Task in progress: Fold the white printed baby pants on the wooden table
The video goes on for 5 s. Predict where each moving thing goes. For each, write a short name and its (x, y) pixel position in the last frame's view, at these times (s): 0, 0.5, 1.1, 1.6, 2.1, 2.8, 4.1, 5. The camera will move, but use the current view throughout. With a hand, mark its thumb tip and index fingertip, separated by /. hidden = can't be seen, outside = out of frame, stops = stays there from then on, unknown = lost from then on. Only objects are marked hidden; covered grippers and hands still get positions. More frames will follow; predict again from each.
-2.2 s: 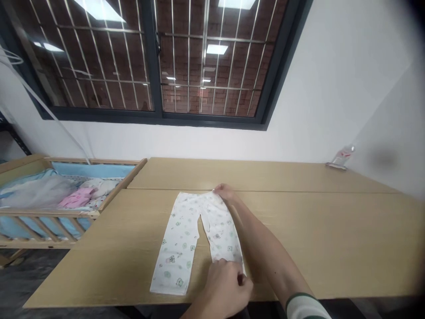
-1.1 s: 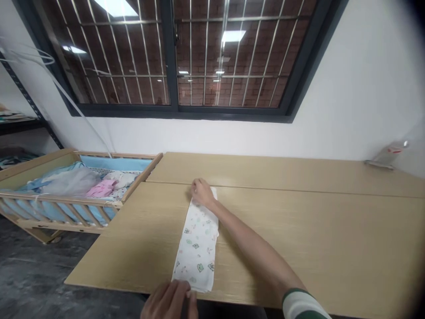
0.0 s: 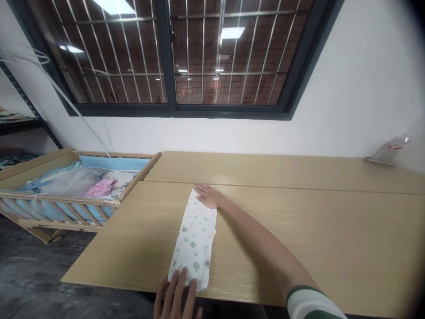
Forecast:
white printed baby pants: (195, 239) (211, 236) (216, 248) (219, 222) (216, 215) (214, 212) (215, 206) (214, 199)
left hand: (194, 298)/(195, 280) (205, 287)/(210, 274) (194, 297)/(213, 304) (210, 203)/(211, 198) (208, 199)/(207, 191) (218, 252)/(211, 231) (206, 218)/(205, 217) (214, 199)/(207, 185)
right hand: (197, 197)/(193, 188) (212, 207)/(207, 198) (236, 304)/(226, 303) (230, 205)/(229, 207) (224, 194)/(224, 193) (206, 221)/(198, 209) (224, 213)/(219, 210) (220, 199)/(220, 187)

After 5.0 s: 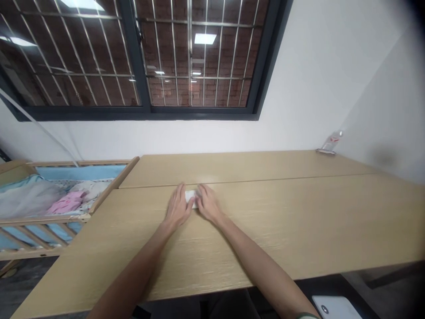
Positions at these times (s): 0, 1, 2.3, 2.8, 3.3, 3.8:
left hand: (192, 197)/(185, 185) (193, 210)/(191, 195) (188, 207)/(182, 202) (204, 229)/(199, 217) (203, 228)/(198, 212) (186, 202)/(177, 204)
right hand: (198, 197)/(198, 185) (201, 209)/(197, 193) (193, 189)/(195, 183) (187, 220)/(178, 210) (191, 201)/(186, 193) (200, 192)/(199, 188)

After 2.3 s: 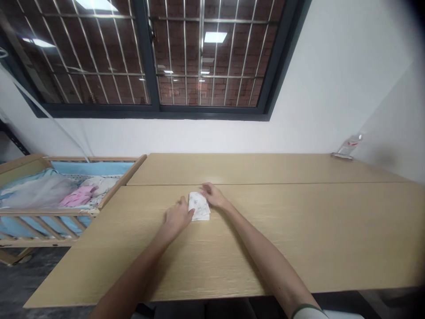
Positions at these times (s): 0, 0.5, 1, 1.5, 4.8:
white printed baby pants: (199, 207) (200, 203) (199, 207) (199, 207) outside
left hand: (194, 209)/(188, 203) (210, 232)/(205, 219) (209, 231)/(204, 214) (192, 204)/(183, 205) unknown
right hand: (200, 190)/(201, 184) (193, 222)/(184, 212) (198, 202)/(192, 194) (207, 194)/(206, 189) outside

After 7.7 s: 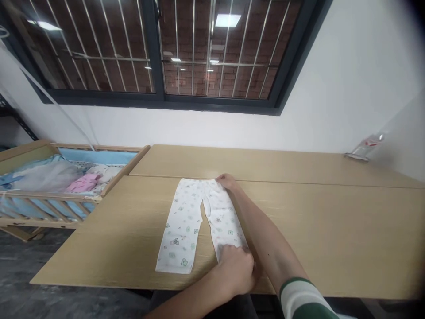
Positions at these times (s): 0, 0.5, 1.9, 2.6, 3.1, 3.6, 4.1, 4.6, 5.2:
white printed baby pants: (201, 222) (193, 223) (180, 223) (182, 226) (195, 222) (195, 221) (203, 230) (203, 209) (202, 209)
left hand: (257, 269)/(247, 266) (221, 249)/(221, 272) (181, 291)/(179, 266) (183, 294)/(181, 267) (203, 279)/(200, 257) (184, 285)/(192, 267) (185, 272)/(196, 261) (195, 187)/(197, 187) (214, 240)/(203, 222)
right hand: (216, 180)/(218, 181) (208, 171)/(212, 170) (156, 252)/(145, 231) (180, 193)/(178, 184) (195, 187)/(191, 177) (206, 292)/(199, 261) (220, 262)/(215, 263) (210, 189)/(210, 186) (197, 205)/(193, 192)

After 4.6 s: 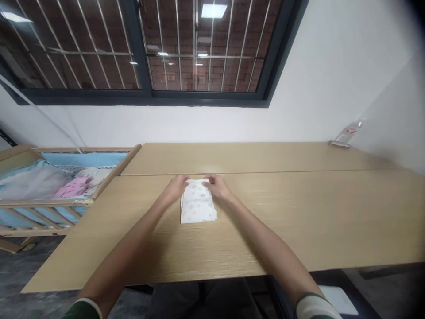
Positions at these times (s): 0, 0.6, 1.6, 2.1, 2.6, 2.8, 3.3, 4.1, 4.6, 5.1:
white printed baby pants: (198, 203) (196, 203) (196, 203) (196, 200) (197, 192) (197, 188) (194, 187) (195, 189) (198, 185) (197, 200)
left hand: (188, 182)/(191, 182) (210, 231)/(198, 216) (198, 231)/(198, 219) (183, 213)/(188, 214) (188, 193)/(184, 197) (187, 184)/(184, 187) (197, 188)/(191, 175) (196, 201)/(194, 185) (188, 186)/(189, 180) (191, 204)/(188, 190)
right hand: (204, 183)/(203, 181) (191, 200)/(186, 187) (193, 194)/(187, 184) (206, 219)/(200, 203) (205, 188)/(204, 189) (205, 182)/(207, 183) (199, 188)/(199, 176) (200, 199)/(200, 181) (206, 185)/(205, 175) (201, 186)/(206, 179)

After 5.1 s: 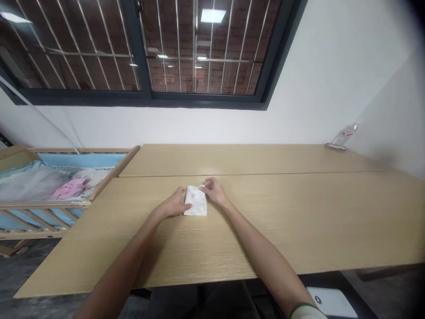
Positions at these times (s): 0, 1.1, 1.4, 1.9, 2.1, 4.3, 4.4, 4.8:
white printed baby pants: (196, 201) (194, 199) (195, 199) (196, 199) (195, 199) outside outside outside
left hand: (190, 205)/(187, 191) (208, 225)/(197, 210) (209, 226)/(197, 210) (186, 199)/(177, 202) (190, 200)/(183, 201) unknown
right hand: (200, 187)/(205, 180) (190, 203)/(183, 194) (193, 193)/(188, 184) (198, 187)/(199, 178) (197, 193)/(198, 187) outside outside outside

